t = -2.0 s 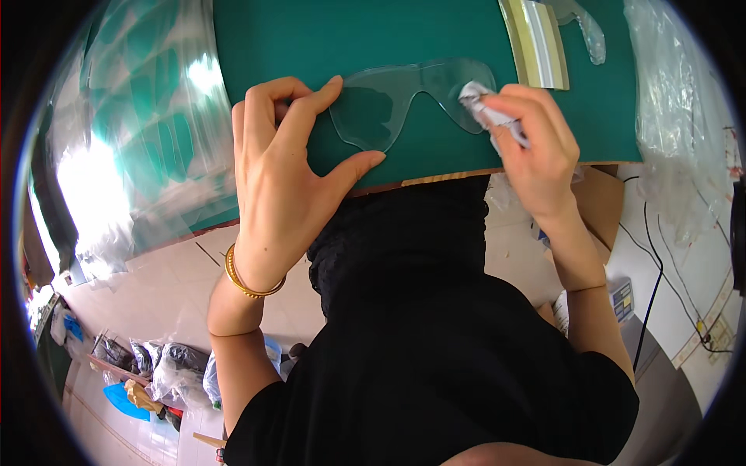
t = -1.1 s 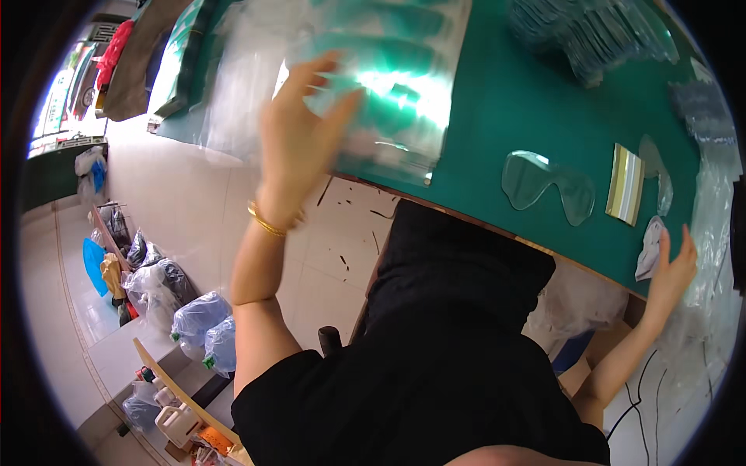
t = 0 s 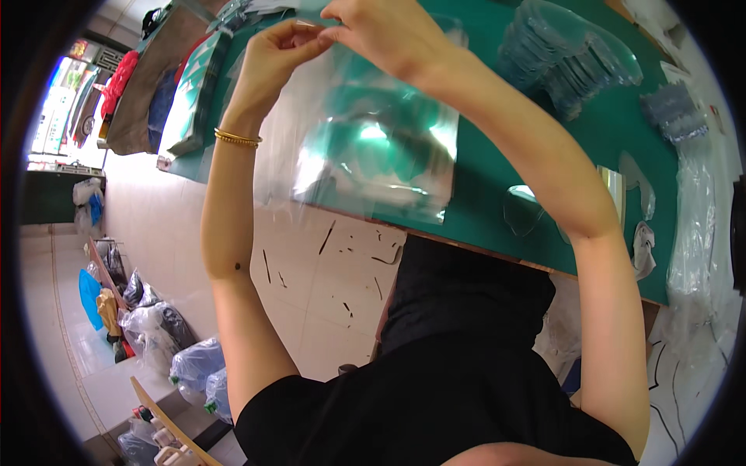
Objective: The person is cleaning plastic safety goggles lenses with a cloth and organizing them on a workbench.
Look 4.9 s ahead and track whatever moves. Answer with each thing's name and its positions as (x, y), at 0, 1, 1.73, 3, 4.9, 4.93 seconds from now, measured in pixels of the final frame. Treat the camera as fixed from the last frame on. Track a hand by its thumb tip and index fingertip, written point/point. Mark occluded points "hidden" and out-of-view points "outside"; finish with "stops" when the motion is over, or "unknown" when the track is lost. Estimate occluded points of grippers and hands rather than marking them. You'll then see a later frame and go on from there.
yellow and white squeegee card: (613, 192) (613, 192) (613, 192) (613, 192) (588, 217) (583, 213)
goggle-shaped protective film: hidden hidden (563, 279) (539, 210) (531, 204) (532, 204)
clear plastic backing sheet: (379, 122) (376, 139) (410, 112) stops
left hand: (319, 46)/(319, 39) (225, 48)/(262, 27) (530, 268)/(518, 248) (498, 207)/(489, 172) (500, 199)/(491, 168) (500, 199)/(491, 169)
right hand: (328, 36)/(337, 22) (355, 31)/(381, 35) (603, 269)/(600, 242) unknown

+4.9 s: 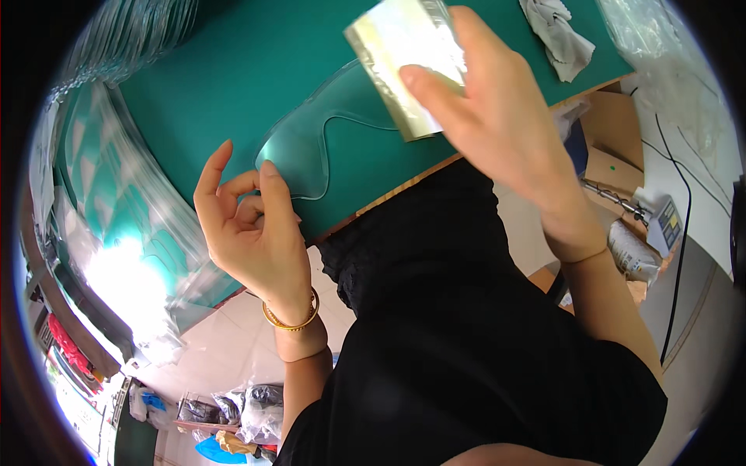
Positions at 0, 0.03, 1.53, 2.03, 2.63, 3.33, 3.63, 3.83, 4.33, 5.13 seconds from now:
yellow and white squeegee card: (408, 64) (397, 61) (311, 96) (316, 104) (267, 142) (291, 132) (362, 95) (369, 131) outside outside
clear goggle lens: (330, 107) (330, 107) (305, 149) (304, 151) (356, 78) (322, 116) (304, 124) (304, 124) (335, 86) hidden
goggle-shaped protective film: (321, 116) (322, 113) (301, 153) (300, 156) hidden hidden (300, 133) (301, 133) (340, 91) hidden
left hand: (269, 167)/(230, 149) (270, 166)/(230, 148) (287, 203)/(223, 166) (288, 200)/(227, 163) (282, 200)/(240, 177) (280, 199)/(252, 184) (277, 198)/(247, 182) (279, 197)/(252, 180) (319, 139)/(288, 94) unknown
right hand: (412, 69)/(447, 49) (409, 75)/(442, 59) (322, 106)/(353, 64) (325, 115)/(355, 84) (289, 161)/(301, 120) (312, 149)/(328, 107) (375, 92)/(417, 53) (386, 149)/(399, 111) outside outside

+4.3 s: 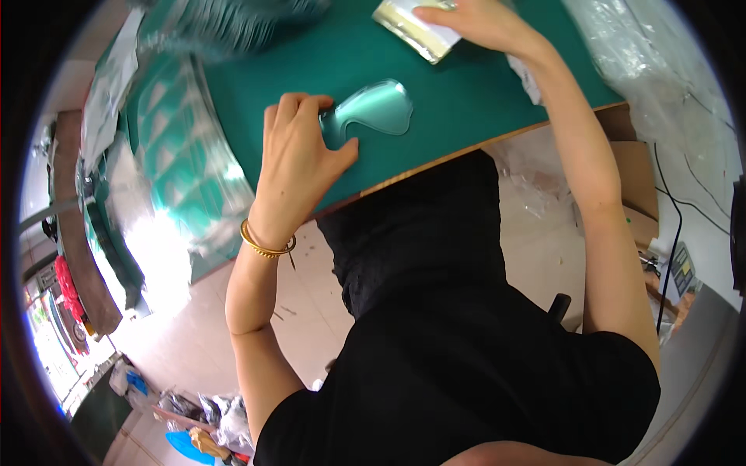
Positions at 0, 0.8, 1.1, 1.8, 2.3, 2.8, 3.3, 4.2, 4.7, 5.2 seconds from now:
white cleaning cloth: (526, 79) (526, 79) (526, 79) (357, 131) (317, 157) (396, 99) (364, 135) (525, 67) (522, 62) (517, 58)
yellow and white squeegee card: (420, 26) (434, 37) stops
clear goggle lens: (361, 110) outside outside hidden hidden hidden hidden hidden hidden hidden
clear goggle lens: hidden outside (362, 116) (350, 129) (354, 127) (372, 123) (376, 124) (349, 134) stops
clear plastic backing sheet: (186, 157) (186, 157) (186, 157) (186, 157) (186, 157) (186, 157) (186, 157) (186, 157) (203, 184) (196, 202)
left hand: (344, 141)/(327, 107) outside (248, 13)/outside (341, 179)/(309, 137) (345, 181)/(310, 137) (343, 186)/(315, 139) (358, 177)/(332, 129) (335, 193)/(288, 151) (179, 221)/(170, 220) (157, 230)/(160, 218)
right hand: (421, 16)/(429, 14) outside (390, 108)/(383, 95) (379, 133)/(357, 124) (335, 157)/(322, 149) (406, 106)/(393, 94) (377, 147)/(372, 136) (535, 49)/(537, 47) (318, 20)/(298, 11) (148, 234)/(151, 217)

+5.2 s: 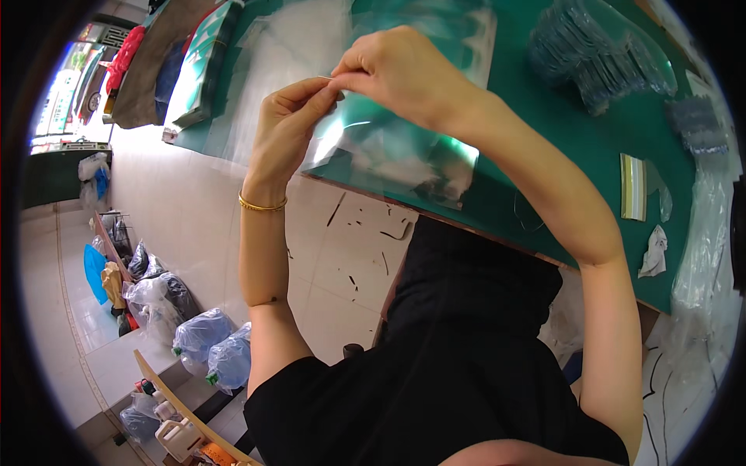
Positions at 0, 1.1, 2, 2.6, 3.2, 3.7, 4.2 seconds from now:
yellow and white squeegee card: (633, 186) (633, 186) (633, 186) (633, 186) (637, 198) (600, 205) (610, 229)
goggle-shaped protective film: (390, 116) (582, 247) (557, 205) (556, 205) (544, 207) (542, 199) (546, 200)
clear plastic backing sheet: (402, 116) (392, 93) stops
left hand: (334, 91)/(343, 86) (539, 240)/(522, 225) (513, 205)/(507, 172) (512, 204)/(505, 168) (512, 202)/(500, 168) (516, 197)/(506, 163) (514, 196)/(504, 160)
right hand: (336, 86)/(346, 75) (610, 258)/(628, 226) (593, 227)/(587, 239) (591, 227)/(586, 238) (637, 203)/(655, 203) (587, 224)/(607, 217) (609, 232)/(618, 225)

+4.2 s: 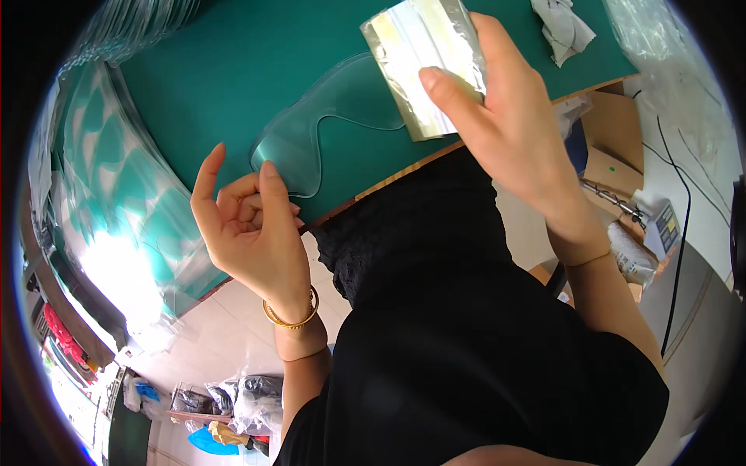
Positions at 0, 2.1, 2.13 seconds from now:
yellow and white squeegee card: (424, 65) (271, 113) (264, 117)
clear goggle lens: (322, 111) (312, 129) (314, 123)
goggle-shaped protective film: (319, 112) (297, 167) (292, 167)
left hand: (271, 166)/(225, 151) (275, 203)/(246, 184) (274, 202)/(248, 184)
right hand: (437, 63)/(457, 30) (304, 133)/(311, 76) (296, 147)/(302, 92)

